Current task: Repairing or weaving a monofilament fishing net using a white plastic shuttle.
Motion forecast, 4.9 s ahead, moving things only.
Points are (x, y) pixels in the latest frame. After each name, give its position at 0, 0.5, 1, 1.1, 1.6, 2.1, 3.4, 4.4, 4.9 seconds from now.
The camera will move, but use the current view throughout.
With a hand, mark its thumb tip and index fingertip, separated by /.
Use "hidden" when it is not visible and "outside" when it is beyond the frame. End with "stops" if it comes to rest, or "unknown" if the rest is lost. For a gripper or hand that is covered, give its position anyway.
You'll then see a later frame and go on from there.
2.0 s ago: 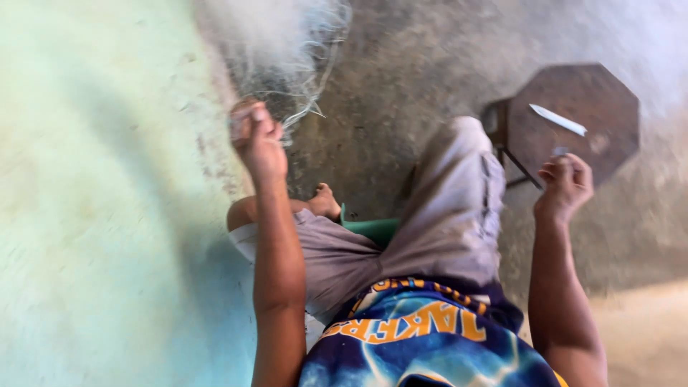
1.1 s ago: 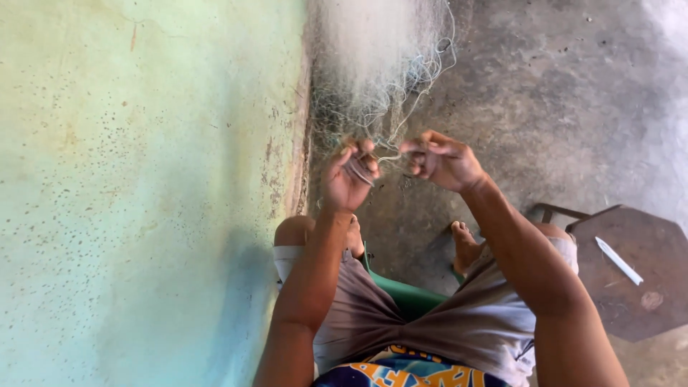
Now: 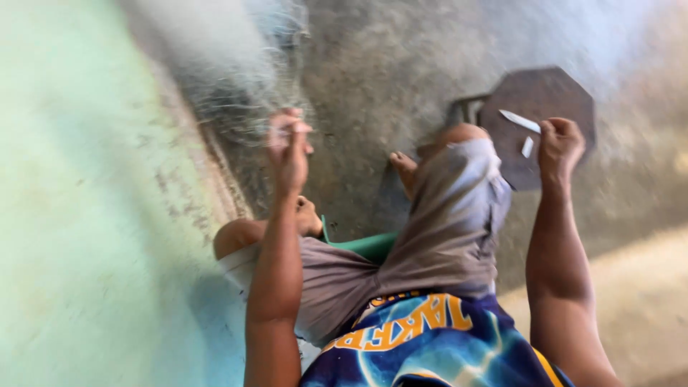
monofilament fishing net: (231, 59) (191, 58) (205, 65) (208, 66) (207, 70) (206, 73) (232, 88) (201, 105) (199, 112)
left hand: (299, 125)/(301, 128) (309, 118)/(314, 138) (310, 122)/(315, 118) (309, 122)/(313, 124) (309, 130)/(312, 126) (299, 129)/(302, 119) (219, 139)/(224, 143) (266, 156)/(271, 168) (255, 155)/(258, 172)
right hand: (545, 121)/(545, 122) (252, 124)/(208, 97) (141, 47)/(160, 66) (197, 8)/(206, 41) (329, 106)/(326, 104) (290, 75)/(287, 82) (328, 66)/(335, 71) (266, 139)/(260, 139) (308, 97)/(312, 106)

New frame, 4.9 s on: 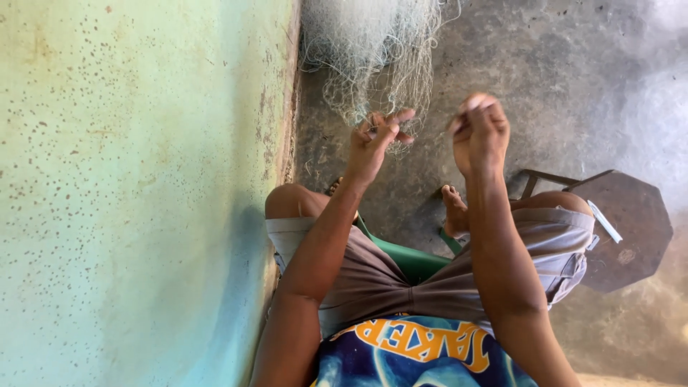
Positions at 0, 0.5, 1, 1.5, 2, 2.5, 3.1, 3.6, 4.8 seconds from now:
monofilament fishing net: (373, 59) (370, 61) (369, 67) (377, 62) (375, 66) (374, 66) (424, 81) (442, 89) (420, 93)
left hand: (395, 124)/(387, 141) (400, 132)/(395, 141) (395, 125)/(389, 139) (408, 138)/(394, 153) (387, 128)/(375, 139) (341, 152)/(358, 130) (341, 121)/(343, 126) (380, 130)/(384, 134) (365, 124)/(363, 124)
right hand: (474, 99)/(477, 109) (410, 113)/(416, 104) (426, 154)/(422, 142) (405, 112)/(409, 108) (433, 152)/(432, 132) (418, 123)/(388, 141) (541, 163)/(529, 163) (531, 166)/(522, 171) (528, 174)/(518, 176)

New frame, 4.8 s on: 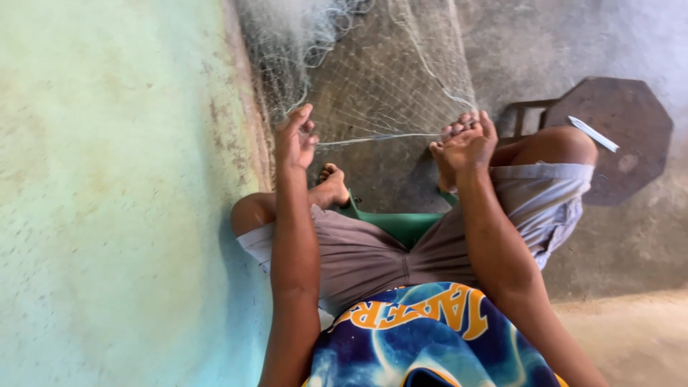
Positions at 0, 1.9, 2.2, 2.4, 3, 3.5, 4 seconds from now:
monofilament fishing net: (349, 62) (407, 8) outside outside (398, 0) (367, 26) (346, 7)
left hand: (307, 109)/(306, 109) outside (213, 50)/(235, 27) (292, 109)/(301, 100) (333, 150)/(337, 139) (298, 111)/(301, 110) (291, 80)/(287, 85)

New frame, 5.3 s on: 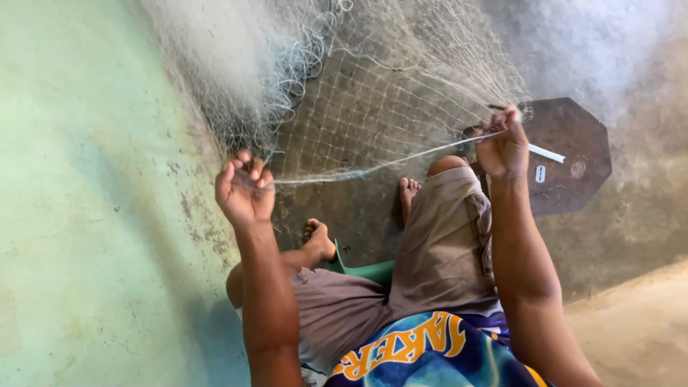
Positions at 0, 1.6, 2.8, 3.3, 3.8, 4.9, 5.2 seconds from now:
monofilament fishing net: (323, 77) (272, 82) (292, 30) (299, 51) (276, 65) (245, 114) (259, 88)
razor blade: (540, 174) (540, 174) (540, 174) (528, 173) (524, 181) (439, 87) (317, 106)
left hand: (228, 165)/(236, 166) (310, 189)/(320, 190) (289, 147)/(298, 142) (287, 149)/(295, 144) (274, 158)/(282, 154) (261, 190)/(267, 183) (288, 179)/(298, 174)

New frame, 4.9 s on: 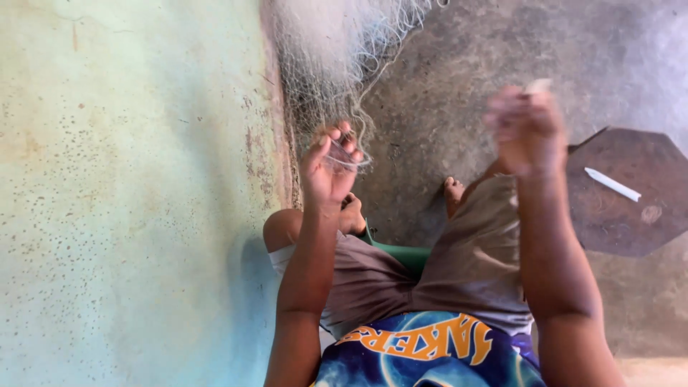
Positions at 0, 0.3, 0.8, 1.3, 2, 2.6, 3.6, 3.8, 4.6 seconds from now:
monofilament fishing net: (339, 62) (356, 42) (367, 36) (373, 37) (380, 1) (377, 22) (358, 36) (352, 41) (364, 40)
razor blade: (536, 87) (402, 76) (485, 63) (511, 62) (535, 30) (503, 37) (439, 67) (441, 65) hidden
left hand: (329, 141)/(337, 136) (356, 140)/(367, 137) (363, 98)/(365, 103) (384, 85)/(377, 89) (393, 59)/(399, 55) (385, 60)/(383, 61) (363, 76)/(357, 69) (362, 77)/(357, 71) (379, 83)/(386, 74)
right hand: (524, 108)/(529, 111) (414, 84)/(412, 84) (492, 70)/(483, 75) (514, 71)/(506, 74) (541, 43)/(532, 46) (509, 40)/(503, 45) (446, 69)/(441, 73) (447, 67)/(442, 71) (514, 77)/(505, 80)

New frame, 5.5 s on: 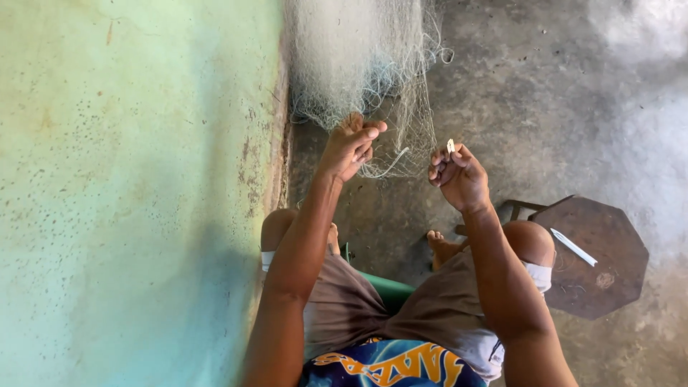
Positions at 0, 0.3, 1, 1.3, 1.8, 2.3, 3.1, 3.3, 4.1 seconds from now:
monofilament fishing net: (363, 73) (362, 80) (366, 91) (366, 93) (363, 97) (363, 99) (364, 100) (366, 98) (360, 85)
razor blade: (450, 147) (452, 136) (446, 142) (438, 146) (437, 147) (441, 142) (444, 141) (446, 134) (424, 131)
left hand: (373, 133)/(357, 134) (370, 135)/(359, 132) (360, 135)/(354, 139) (351, 132)/(347, 136) (358, 138)/(354, 136) (354, 133)/(360, 129) (364, 144)/(359, 135) (367, 144)/(360, 134) (400, 132)/(392, 128)
right hand: (457, 154)/(451, 158) (457, 144)/(451, 148) (451, 149)/(447, 153) (445, 152)/(441, 157) (442, 154)/(438, 158) (446, 150)/(442, 154) (449, 148)/(445, 152) (450, 141)/(446, 145) (424, 138)/(429, 136)

